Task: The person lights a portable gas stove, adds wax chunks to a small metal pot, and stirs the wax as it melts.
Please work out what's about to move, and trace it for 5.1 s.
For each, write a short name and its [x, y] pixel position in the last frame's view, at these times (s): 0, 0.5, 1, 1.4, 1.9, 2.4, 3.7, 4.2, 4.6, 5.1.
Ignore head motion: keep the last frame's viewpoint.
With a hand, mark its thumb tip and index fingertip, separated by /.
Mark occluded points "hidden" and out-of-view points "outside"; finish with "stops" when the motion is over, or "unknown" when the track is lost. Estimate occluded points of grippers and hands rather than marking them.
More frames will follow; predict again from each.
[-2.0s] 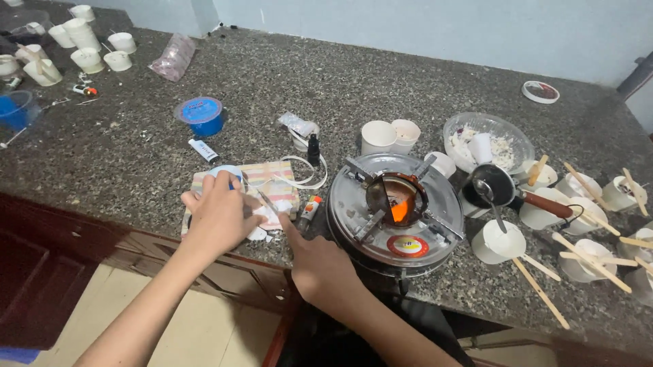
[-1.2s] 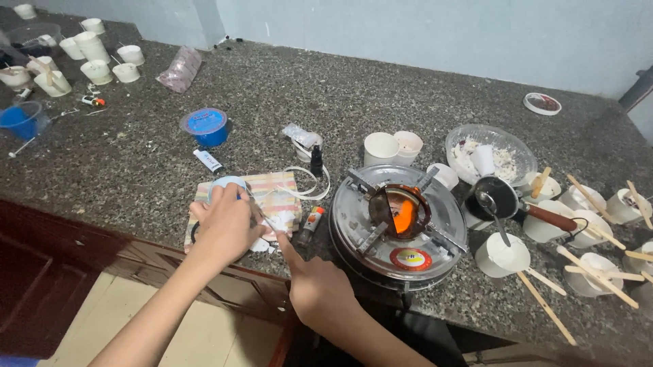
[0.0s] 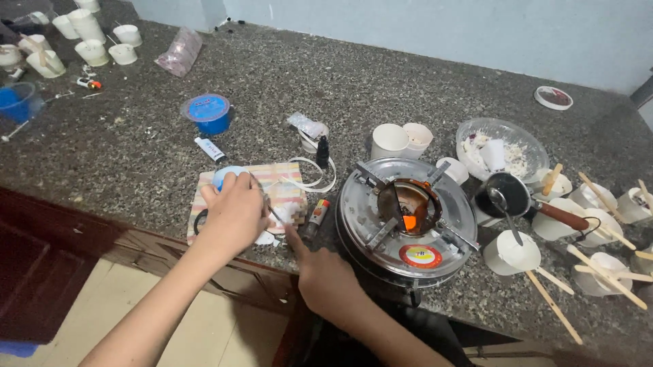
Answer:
yellow-handled knife: [285, 224] [293, 218] [288, 221] [279, 225] [276, 230] [279, 224] [275, 226] [270, 223] [274, 220] [281, 229]
white wax chunk: hidden [261, 236] [258, 236] [251, 219] [258, 221] [262, 217] [259, 218] [262, 219] [264, 219] [257, 223]
left hand: [266, 223]/[256, 217] [258, 210]/[258, 205] [250, 249]/[262, 233] [256, 232]/[240, 226] [259, 236]/[245, 217] [264, 231]/[251, 217] [265, 228]/[247, 226] [257, 227]/[246, 214] [258, 227]/[247, 214] [261, 235]/[249, 219]
right hand: [312, 272]/[289, 225] [316, 270]/[296, 218] [311, 271]/[290, 219] [304, 275]/[281, 222] [306, 283]/[277, 231] [302, 262]/[280, 224] [304, 276]/[272, 224] [302, 266]/[272, 222] [302, 260]/[276, 216] [305, 266]/[295, 233]

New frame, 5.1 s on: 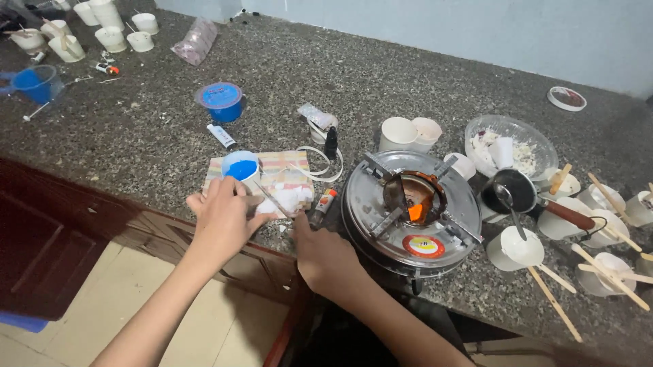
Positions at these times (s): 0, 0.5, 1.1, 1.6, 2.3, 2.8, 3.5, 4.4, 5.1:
yellow-handled knife: [288, 214] [287, 217] [288, 217] [295, 219] [648, 202] [619, 295] [568, 275] [556, 283] [556, 283]
small metal pot with wooden handle: [511, 193] [511, 193] [511, 193] [511, 193] [511, 193] [511, 193] [511, 193] [512, 192] [516, 159]
white wax chunk: [264, 208] [265, 206] [266, 204] [263, 206] [254, 202] [328, 161] [392, 151] [414, 128] [537, 136]
left hand: [268, 220]/[257, 204] [271, 217]/[259, 206] [265, 215]/[258, 206] [263, 217]/[257, 204] [258, 212]/[242, 205] [325, 167]/[305, 159] [381, 156]/[362, 151] [392, 136]/[382, 123] [512, 150]/[509, 138]
right hand: [310, 250]/[301, 219] [308, 246]/[303, 233] [300, 239]/[300, 242] [310, 241]/[310, 240] [636, 217]/[630, 223] [623, 311]/[618, 318] [568, 305]/[572, 280] [541, 210]/[548, 204] [551, 180]/[551, 174]

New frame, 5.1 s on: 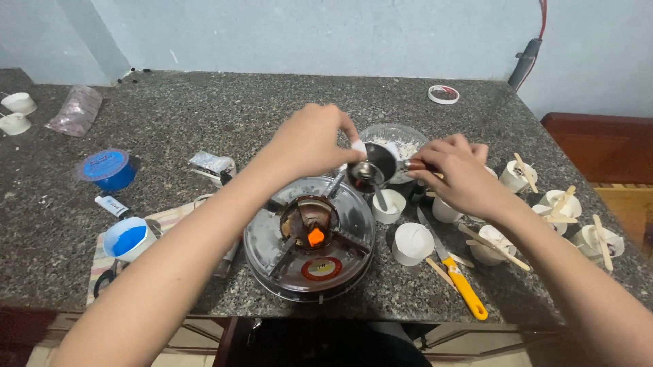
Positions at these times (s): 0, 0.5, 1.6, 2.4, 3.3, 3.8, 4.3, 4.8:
small metal pot with wooden handle: [371, 166] [338, 184] [335, 207] [306, 212] [308, 216] stops
metal spoon: [377, 189] [377, 189] [377, 189] [377, 189] [304, 221] [302, 217] [304, 221] [297, 219]
white wax chunk: [358, 149] [327, 200] [327, 200] [327, 200] hidden hidden hidden hidden
left hand: [357, 162]/[356, 150] [141, 175]/[147, 168] [100, 298]/[95, 299] [285, 294]/[279, 242] [299, 210]/[302, 226] [295, 209]/[301, 214] [295, 214]/[296, 229] [289, 215]/[296, 219]
right hand: [412, 175]/[415, 169] [382, 197]/[381, 188] [385, 214]/[379, 205] [349, 230]/[352, 229] [360, 221]/[366, 229] [354, 229]/[364, 221] [356, 248]/[364, 236] [372, 249]/[378, 231]

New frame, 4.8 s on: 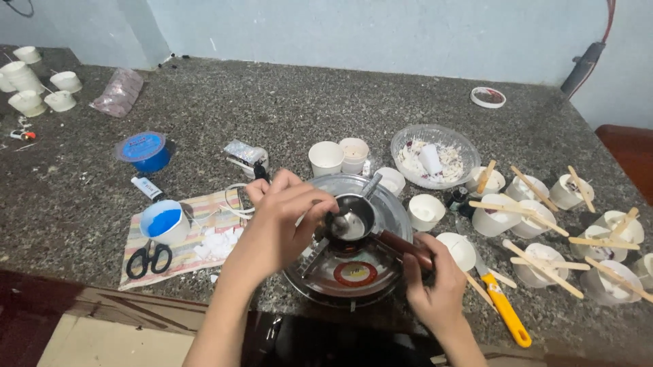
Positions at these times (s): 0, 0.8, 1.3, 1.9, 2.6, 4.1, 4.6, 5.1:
metal spoon: [333, 218] [334, 217] [331, 216] [333, 219] [343, 223] [347, 223] [348, 224] [337, 229]
left hand: [329, 214]/[336, 218] [329, 218]/[335, 220] [323, 205]/[327, 220] [324, 216]/[325, 239] [341, 213]/[341, 239] [347, 214]/[349, 233] [346, 213]/[346, 235] [337, 211]/[333, 239]

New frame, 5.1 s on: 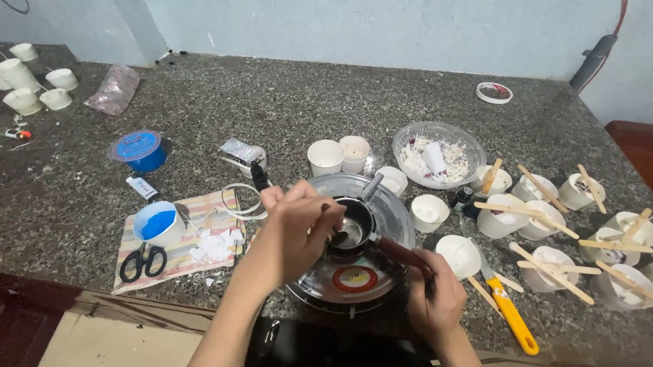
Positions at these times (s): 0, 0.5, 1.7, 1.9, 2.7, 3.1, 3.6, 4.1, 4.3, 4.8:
metal spoon: [336, 230] [340, 218] [344, 223] [323, 220] [349, 224] [346, 222] [345, 222] [338, 221] [318, 219] [324, 223]
left hand: [335, 213]/[330, 242] [329, 210]/[321, 240] [334, 200]/[342, 230] [304, 207]/[325, 223] [347, 203]/[344, 231] [342, 205]/[339, 236] [337, 206]/[346, 232] [334, 201]/[341, 228] [317, 191]/[324, 224] [318, 193]/[328, 225]

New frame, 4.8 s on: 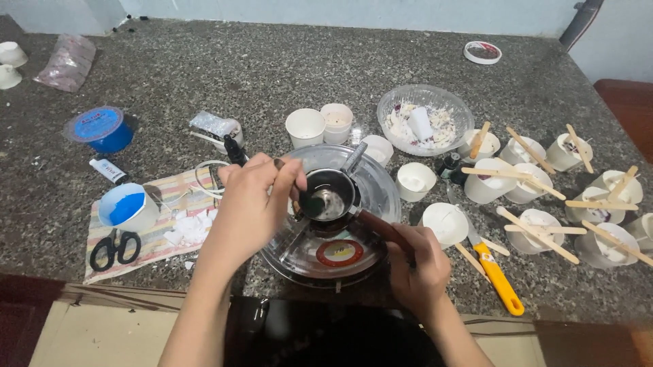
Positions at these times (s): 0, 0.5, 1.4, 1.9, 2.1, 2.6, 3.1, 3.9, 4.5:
metal spoon: [305, 197] [311, 200] [307, 200] [309, 193] [316, 203] [310, 185] [319, 189] [322, 195] [323, 201]
left hand: [297, 164]/[310, 199] [299, 172]/[313, 203] [298, 177]/[310, 201] [304, 178]/[307, 202] [305, 179]/[314, 205] [299, 172]/[306, 195] [304, 183]/[311, 204] stops

